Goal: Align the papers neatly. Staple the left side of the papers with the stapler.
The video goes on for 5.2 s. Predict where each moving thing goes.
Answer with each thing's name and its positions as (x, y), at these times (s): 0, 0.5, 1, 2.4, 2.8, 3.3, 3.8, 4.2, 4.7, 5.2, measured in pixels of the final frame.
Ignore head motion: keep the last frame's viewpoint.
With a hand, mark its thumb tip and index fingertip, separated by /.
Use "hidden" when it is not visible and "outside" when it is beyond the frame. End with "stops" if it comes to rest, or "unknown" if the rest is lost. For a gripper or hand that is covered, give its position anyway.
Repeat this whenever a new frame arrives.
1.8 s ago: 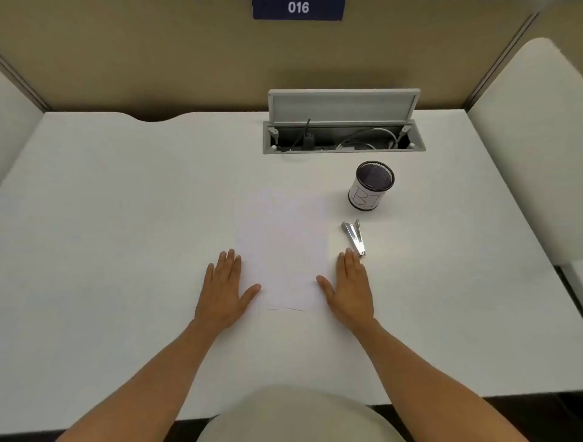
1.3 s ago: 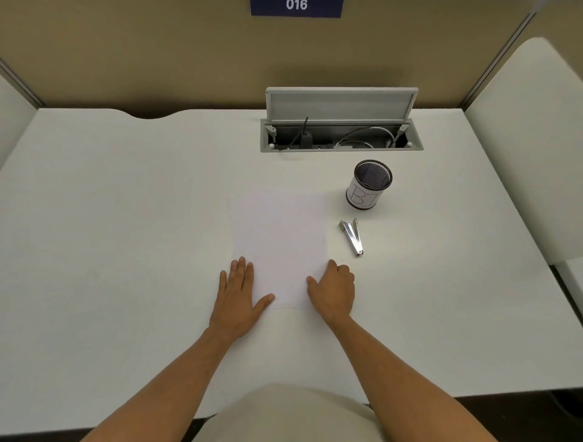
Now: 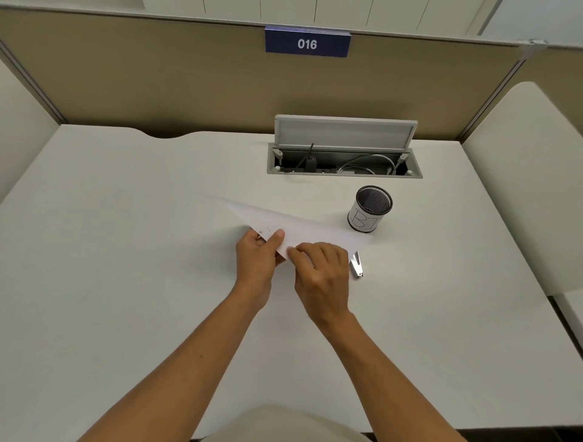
stack of white papers: (291, 230) (273, 260) (277, 260) (270, 262) (270, 262) (280, 271) stops
small silver stapler: (355, 262) (355, 262) (355, 262) (333, 257) (306, 268) (293, 277) (275, 281) (271, 285) (269, 285) (266, 297)
left hand: (280, 232)/(279, 224) (273, 289)/(272, 308) (267, 294)/(265, 273) (273, 297)/(267, 281) (273, 301)/(268, 284) (269, 304)/(271, 283) (268, 304)/(270, 283) (268, 303)/(270, 283) stops
right hand: (306, 249)/(297, 248) (311, 308)/(301, 303) (319, 312)/(308, 302) (327, 267)/(334, 257) (301, 277)/(313, 264) (293, 290)/(307, 258) (280, 290)/(292, 263) (283, 289)/(290, 266) (277, 292)/(292, 265) (288, 297)/(281, 290)

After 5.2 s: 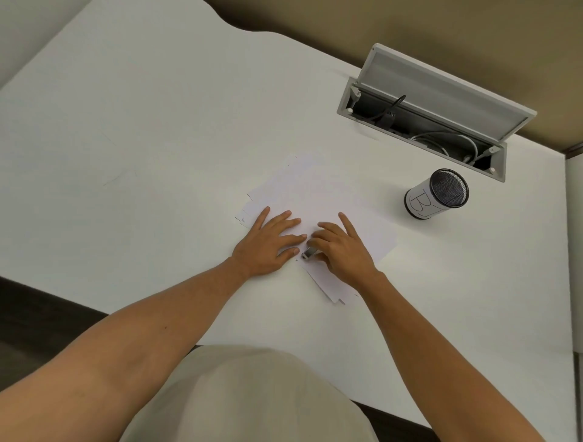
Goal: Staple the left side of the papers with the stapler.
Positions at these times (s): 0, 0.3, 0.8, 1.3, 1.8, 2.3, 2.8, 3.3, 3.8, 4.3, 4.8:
stack of white papers: (317, 224) (317, 224) (317, 224) (321, 227) (335, 239) (338, 244) (337, 245) (339, 252) stops
left hand: (297, 248)/(304, 234) (298, 248)/(304, 234) (299, 247)/(304, 234) (298, 248)/(306, 236) (303, 273)/(300, 228) (306, 275)/(301, 227) (306, 277)/(303, 230) (308, 277)/(305, 226) stops
right hand: (317, 253)/(312, 244) (321, 254)/(311, 250) (319, 256)/(312, 251) (318, 260)/(317, 255) (316, 265)/(321, 267) (318, 261)/(315, 256) (317, 260)/(310, 258) (308, 259)/(309, 257) (309, 249)/(309, 247) (305, 256)/(305, 254) (304, 247)/(308, 253)

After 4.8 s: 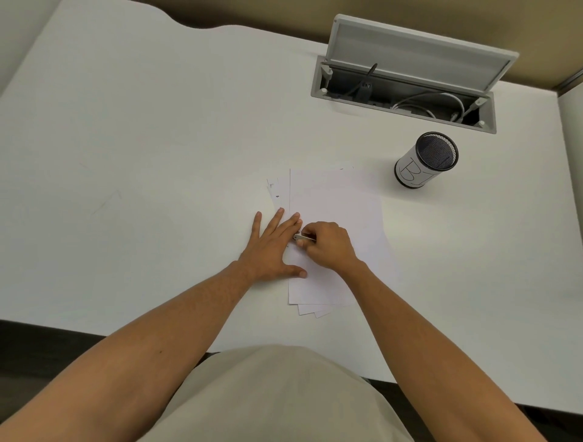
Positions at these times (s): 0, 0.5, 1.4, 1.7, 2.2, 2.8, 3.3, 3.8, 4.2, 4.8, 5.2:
small silver stapler: (306, 239) (304, 249) (303, 251) (304, 253) (302, 247) (302, 248) (307, 241) (304, 250) (306, 243) (305, 251) (305, 248)
right hand: (299, 239)/(305, 244) (302, 249)/(305, 249) (308, 255)/(306, 249) (312, 257)/(311, 252) (306, 250)/(307, 246) (303, 249)/(301, 246) (301, 239)/(301, 237) (298, 248)/(297, 246) stops

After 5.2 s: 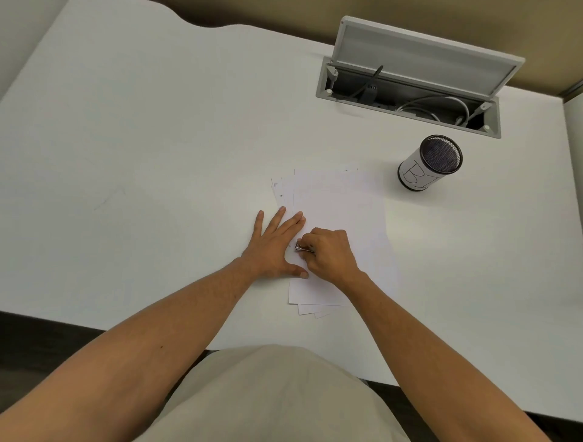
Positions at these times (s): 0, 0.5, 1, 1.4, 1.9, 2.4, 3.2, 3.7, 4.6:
small silver stapler: (306, 248) (309, 251) (303, 249) (306, 239) (306, 248) (330, 238) (310, 251) stops
right hand: (301, 247)/(299, 245) (303, 250)/(302, 246) (303, 248)/(299, 245) (300, 242)/(302, 244) (301, 246)/(299, 243) (304, 265)/(305, 254) (306, 256)/(309, 251) stops

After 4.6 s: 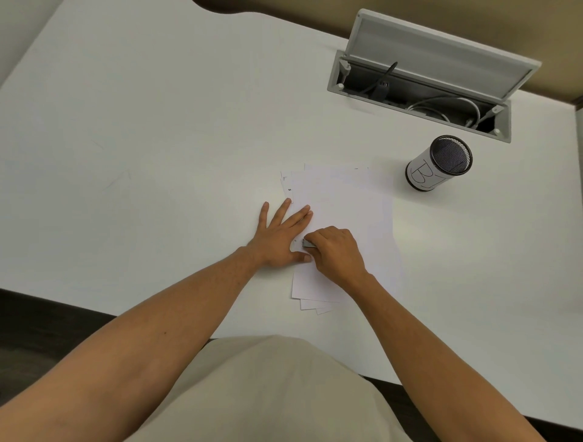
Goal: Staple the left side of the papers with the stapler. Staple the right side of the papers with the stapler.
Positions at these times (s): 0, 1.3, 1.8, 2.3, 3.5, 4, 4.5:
stack of white papers: (343, 235) (343, 235) (343, 235) (343, 235) (334, 204) (283, 219) (277, 232)
small silver stapler: (310, 244) (309, 244) (310, 245) (308, 250) (338, 244) (343, 250) (335, 248)
left hand: (314, 256)/(310, 209) (314, 261)/(310, 209) (314, 261)/(311, 209) (314, 264)/(310, 210) (331, 250)/(300, 213) (300, 241)/(300, 228) (311, 251)/(311, 228)
right hand: (312, 247)/(310, 246) (315, 250)/(312, 244) (308, 248)/(306, 244) (313, 255)/(310, 257) (335, 244)/(333, 238) (339, 250)/(336, 245) (333, 247)/(329, 242)

